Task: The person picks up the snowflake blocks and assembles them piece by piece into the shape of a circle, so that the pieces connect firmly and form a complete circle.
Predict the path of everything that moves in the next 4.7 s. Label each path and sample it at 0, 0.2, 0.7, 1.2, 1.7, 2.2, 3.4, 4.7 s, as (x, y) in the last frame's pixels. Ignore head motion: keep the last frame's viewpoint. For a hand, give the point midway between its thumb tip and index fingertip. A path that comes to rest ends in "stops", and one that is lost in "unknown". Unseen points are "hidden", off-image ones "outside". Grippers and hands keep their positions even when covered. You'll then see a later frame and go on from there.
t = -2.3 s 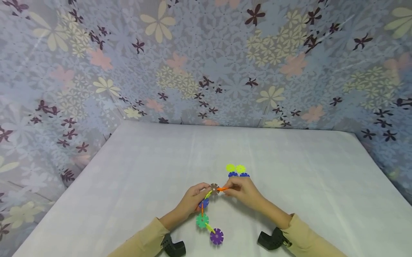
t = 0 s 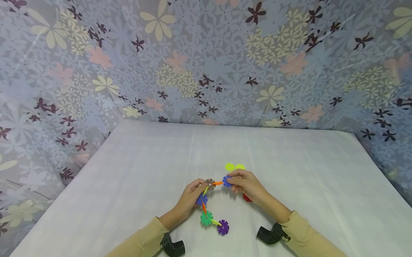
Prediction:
blue snowflake block: (227, 181) (227, 181) (226, 184) (226, 184) (222, 183) (217, 186) (211, 181) (212, 183)
yellow snowflake block: (230, 168) (230, 168) (230, 168) (230, 168) (230, 168) (230, 168) (230, 166) (222, 183)
right hand: (232, 178) (232, 179) (232, 181) (231, 182) (228, 181) (226, 184) (233, 176) (229, 182)

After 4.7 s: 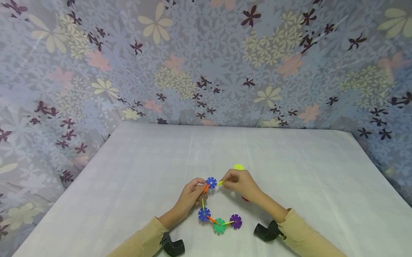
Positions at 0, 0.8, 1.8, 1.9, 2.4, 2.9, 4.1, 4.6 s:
yellow snowflake block: (239, 168) (239, 168) (238, 168) (238, 168) (235, 172) (229, 174) (225, 185) (225, 186)
right hand: (227, 182) (227, 187) (244, 168) (243, 169) (240, 172) (234, 171) (231, 182) (230, 183)

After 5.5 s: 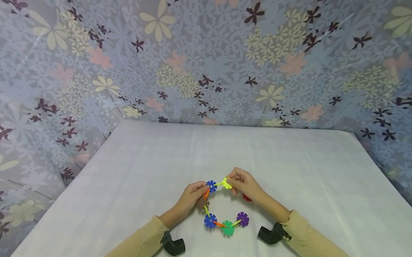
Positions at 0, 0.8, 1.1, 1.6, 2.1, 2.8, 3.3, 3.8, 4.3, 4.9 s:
yellow snowflake block: (219, 184) (218, 183) (218, 183) (219, 184) (220, 187) (220, 188) (222, 188) (226, 190) (225, 190) (217, 185)
yellow snowflake block: (227, 183) (238, 174) stops
red snowflake block: (247, 198) (248, 196) (237, 191) (229, 182) (228, 185) (226, 186) (230, 186) (234, 186) (233, 187) (224, 181)
left hand: (215, 189) (213, 187) (214, 187) (214, 189) (214, 190) (215, 191) (218, 194) (217, 201) (217, 200) (215, 188)
right hand: (232, 180) (249, 193) (240, 193) (232, 181) (231, 185) (229, 183) (223, 191) (223, 188) (223, 189) (229, 181)

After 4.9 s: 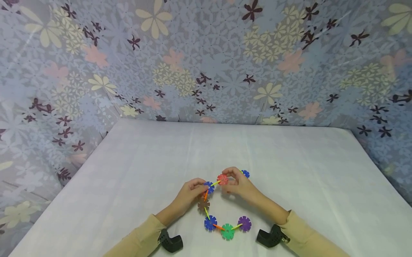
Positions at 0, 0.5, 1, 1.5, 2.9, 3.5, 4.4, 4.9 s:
blue snowflake block: (209, 188) (205, 191) (202, 195) (200, 199) (200, 197) (199, 201) (200, 205) (201, 206)
yellow snowflake block: (216, 183) (211, 186) (209, 190) (206, 192) (205, 189) (203, 192) (204, 196) (205, 197)
red snowflake block: (222, 179) (218, 181) (215, 187) (214, 188) (208, 182) (208, 185) (209, 188) (210, 191)
orange snowflake block: (245, 183) (244, 183) (236, 185) (222, 189) (215, 178) (216, 182) (217, 186) (217, 189)
blue snowflake block: (245, 173) (245, 173) (245, 173) (245, 173) (246, 174) (228, 179) (224, 183) (225, 184)
right hand: (227, 179) (247, 183) (239, 186) (230, 189) (243, 174) (233, 177) (228, 181) (228, 182)

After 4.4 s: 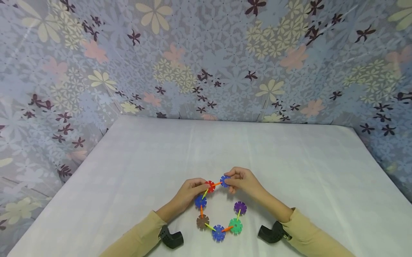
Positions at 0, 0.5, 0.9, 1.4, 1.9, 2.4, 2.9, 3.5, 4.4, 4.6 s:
snowflake block chain: (218, 214) (220, 215) (219, 215) (219, 213) (221, 207) (227, 211) (226, 217) (225, 216) (222, 215) (221, 214)
blue snowflake block: (201, 203) (201, 204) (200, 205) (202, 203) (203, 198) (208, 207) (208, 221) (205, 224) stops
yellow snowflake block: (205, 194) (205, 195) (204, 196) (206, 194) (205, 189) (209, 198) (208, 211) (205, 214) (203, 211) (203, 211)
yellow snowflake block: (239, 172) (239, 172) (239, 172) (239, 172) (241, 174) (228, 175) (225, 183) (224, 188) (221, 185) (221, 185)
red snowflake block: (210, 186) (211, 189) (209, 188) (210, 187) (206, 181) (210, 188) (208, 201) (205, 205) (203, 201) (203, 202)
orange snowflake block: (218, 184) (218, 187) (217, 186) (217, 184) (212, 176) (214, 182) (214, 196) (210, 197) (207, 193) (208, 193)
blue snowflake block: (225, 181) (226, 183) (225, 184) (223, 180) (218, 171) (218, 177) (220, 191) (215, 190) (212, 187) (212, 187)
right hand: (229, 179) (229, 180) (228, 180) (229, 174) (241, 176) (235, 177) (231, 183) (231, 189) (242, 193) (240, 193)

